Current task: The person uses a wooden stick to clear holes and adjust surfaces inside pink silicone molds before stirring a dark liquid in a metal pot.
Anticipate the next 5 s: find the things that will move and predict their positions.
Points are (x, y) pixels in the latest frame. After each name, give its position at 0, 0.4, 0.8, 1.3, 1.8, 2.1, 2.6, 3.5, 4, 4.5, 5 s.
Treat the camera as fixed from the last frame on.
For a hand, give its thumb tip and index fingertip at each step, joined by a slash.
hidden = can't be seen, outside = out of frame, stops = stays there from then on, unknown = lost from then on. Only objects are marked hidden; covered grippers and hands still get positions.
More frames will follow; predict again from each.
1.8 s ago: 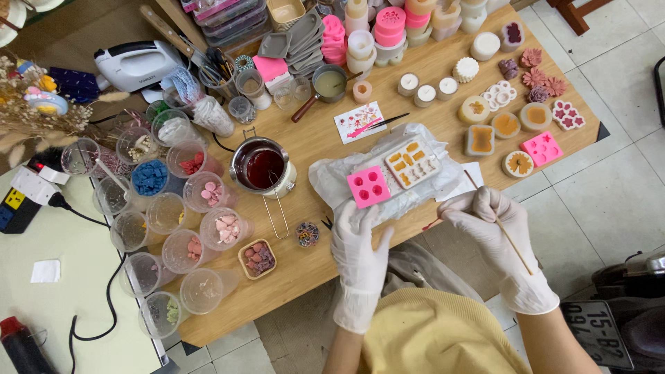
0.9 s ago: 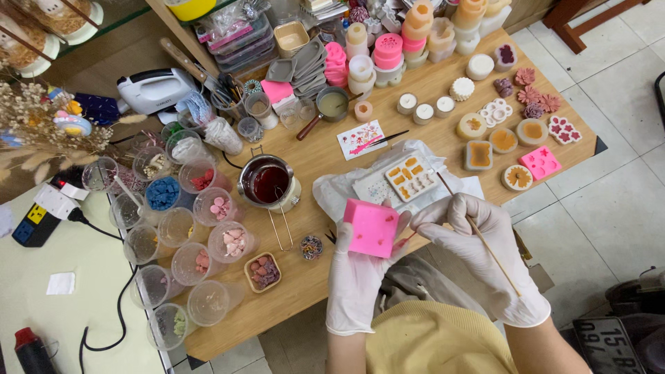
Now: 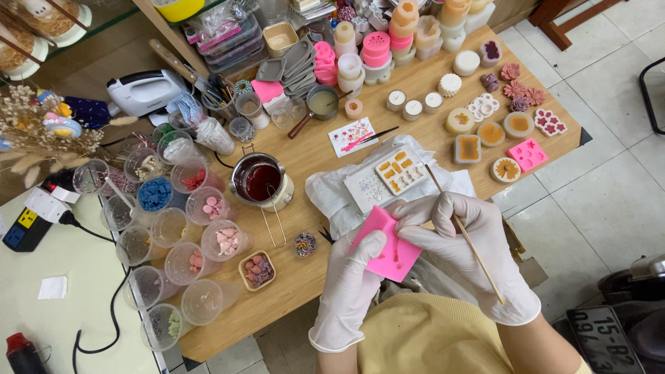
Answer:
thin wooden stick: (464, 234) (459, 244) (535, 248) (529, 323) (505, 319) (501, 316) (479, 314) (482, 266) (475, 250) (465, 226) (463, 217)
left hand: (378, 239)/(388, 218) (403, 256)/(393, 229) (391, 260)/(392, 216) (406, 279)/(390, 226) (404, 267)/(386, 212) (404, 267)/(386, 213) (405, 260)/(384, 209) (413, 262)/(386, 209) (408, 258)/(384, 205) (395, 248)/(380, 207) (373, 236)/(384, 209)
right hand: (406, 233)/(449, 237) (403, 238)/(440, 251) (584, 235)/(502, 213) (459, 304)/(464, 298) (437, 291)/(453, 286) (432, 282)/(450, 280) (426, 283)/(426, 273) (408, 257)/(418, 243) (405, 255)/(411, 238) (415, 238)/(412, 229) (419, 227)/(414, 226)

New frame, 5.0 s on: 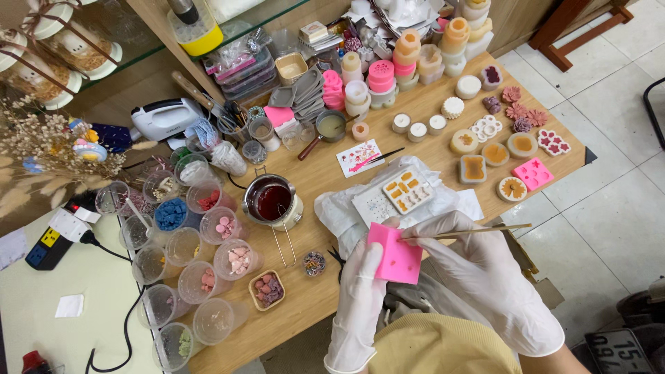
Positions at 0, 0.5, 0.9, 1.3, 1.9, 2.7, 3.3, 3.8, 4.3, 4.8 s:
pink four-cavity silicone mold: (394, 253) (389, 253) (389, 238) (378, 231) (385, 237) (385, 237) (386, 238) (384, 237) (369, 228) (398, 234)
thin wooden stick: (465, 232) (549, 192) (458, 221) (477, 256) (433, 260) (434, 257) (435, 231) (455, 257) (441, 260) (454, 276)
left hand: (379, 250)/(389, 225) (362, 248)/(376, 229) (348, 232)/(378, 215) (350, 236)/(379, 218) (355, 243)/(380, 228) (355, 239)/(386, 232) (358, 239)/(388, 230) (356, 239)/(380, 225) (390, 260)/(350, 240) (421, 266)/(377, 243)
right hand: (423, 242)/(419, 241) (510, 198)/(493, 205) (455, 246)/(440, 253) (446, 257)/(428, 251) (397, 258)/(385, 246) (400, 256)/(389, 249) (404, 250)/(403, 256) (414, 255)/(404, 255) (402, 257)/(418, 251) (412, 255)/(424, 255)

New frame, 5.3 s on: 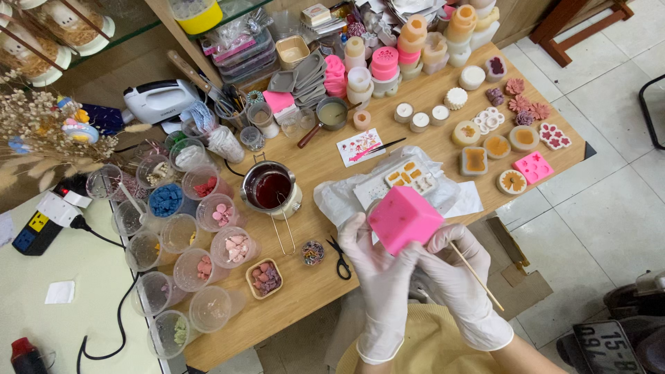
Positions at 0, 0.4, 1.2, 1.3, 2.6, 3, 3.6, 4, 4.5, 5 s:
pink four-cavity silicone mold: (404, 219) (392, 215) (375, 206) stops
thin wooden stick: (465, 263) (441, 220) (397, 201) (392, 196) (376, 160) (370, 154) stops
metal melting pot with wire handle: (269, 188) (269, 188) (269, 188) (269, 188) (269, 188) (269, 188) (275, 191) (317, 210) (363, 217) (362, 221)
small wire stirrer: hidden hidden hidden hidden (277, 199) (277, 199) (277, 199) (340, 216) (367, 207) (367, 216)
left hand: (422, 247)/(362, 218) (361, 218)/(399, 214) (365, 219)/(366, 215) (363, 217)/(365, 214) (323, 241)/(319, 234) (262, 225)/(266, 225) (279, 231)/(304, 242) (317, 261)/(348, 275) (354, 273)/(385, 293) (353, 273)/(381, 298)
right hand: (419, 253)/(437, 248) (400, 255)/(431, 208) (384, 221)/(388, 188) (384, 216)/(385, 184) (376, 141)/(380, 136) (393, 135)/(392, 124) (304, 224)/(324, 215) (336, 236)/(345, 220) (376, 218)/(369, 204) (385, 228)/(369, 213)

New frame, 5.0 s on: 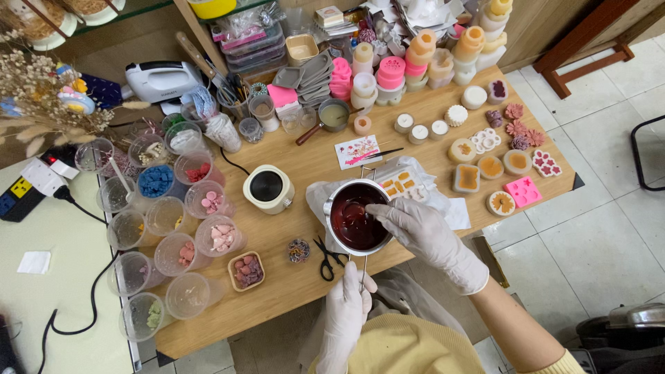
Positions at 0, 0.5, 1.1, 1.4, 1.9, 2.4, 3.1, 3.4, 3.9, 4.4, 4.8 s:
metal melting pot with wire handle: (361, 216) (349, 218) (303, 203) (272, 193) (268, 194) (266, 197) (260, 197) stops
small wire stirrer: (363, 214) (365, 210) (278, 197) stops
small metal spoon: (351, 112) (351, 112) (351, 112) (351, 112) (341, 109) (339, 100) (330, 101) (328, 102) (333, 105) (329, 107) (322, 111)
left hand: (347, 265)/(372, 291) (336, 268)/(358, 293) (294, 245)/(320, 263) (271, 227)/(296, 239) (268, 222)/(294, 230) (267, 223)/(292, 228) (307, 131)/(301, 124) (314, 145)/(314, 145) (321, 148)/(318, 146) stops
right hand: (385, 224)/(372, 207) (380, 210)/(376, 202) (353, 160)/(349, 147) (365, 118)/(377, 109) (345, 107)/(343, 107) (344, 97)/(344, 100) (336, 98)/(332, 96) (337, 103)/(332, 100) (340, 104)/(338, 100) (333, 106)/(338, 107) (324, 103)/(328, 105)

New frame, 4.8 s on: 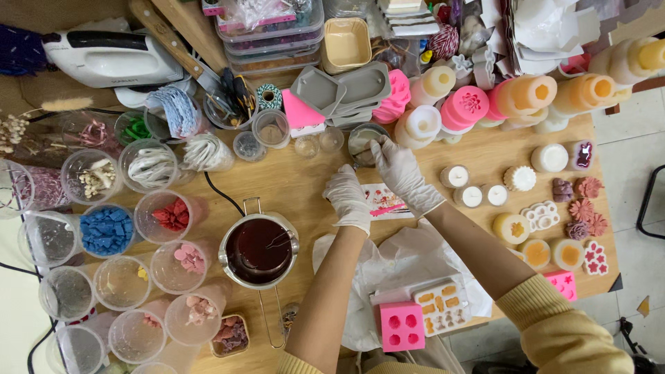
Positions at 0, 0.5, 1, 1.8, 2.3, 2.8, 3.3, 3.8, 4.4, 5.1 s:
small metal spoon: (366, 151) (367, 130) (367, 132) (368, 136) (372, 142) (366, 144) (370, 139) (367, 144) (375, 140) (379, 155)
right hand: (373, 145)/(378, 146) (377, 115)/(380, 119) (377, 127)/(377, 126) (380, 137)/(378, 133) (379, 145)/(378, 140) (370, 146)/(369, 140) (386, 152)/(375, 142) (374, 149)/(374, 146) (383, 135)/(384, 134) (383, 156)/(390, 156)

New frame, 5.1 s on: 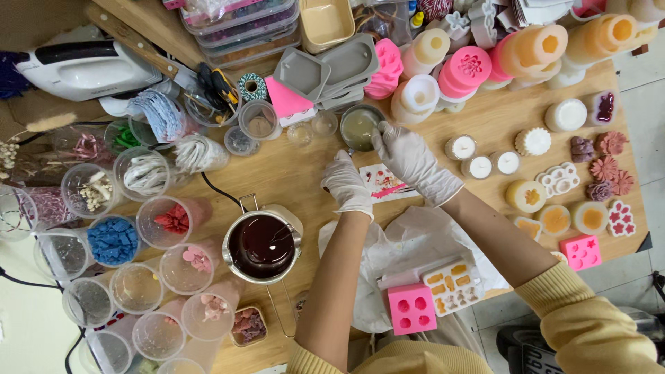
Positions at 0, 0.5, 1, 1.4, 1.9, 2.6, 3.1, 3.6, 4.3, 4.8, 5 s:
small metal spoon: (370, 134) (354, 138) (353, 136) (353, 134) (342, 132) (341, 126) (356, 123) (364, 126) (362, 126) (365, 131) (364, 133)
left hand: (341, 166)/(340, 164) (341, 171)/(338, 166) (339, 171)/(335, 165) (342, 172)/(336, 166) (342, 171)/(337, 166) (345, 172)/(338, 164) (344, 171)/(336, 164) (345, 171)/(337, 162) (354, 171)/(337, 161) (341, 166)/(339, 162) (341, 164)/(340, 162)
right hand: (376, 134)/(383, 133) (353, 138)/(368, 140) (343, 121)/(348, 121) (358, 137)/(370, 135) (339, 123)/(344, 127) (338, 115)/(347, 126) (356, 96)/(369, 106) (374, 118)/(370, 122) (385, 118)/(379, 121) (378, 122)/(373, 128) (383, 127)/(376, 129)

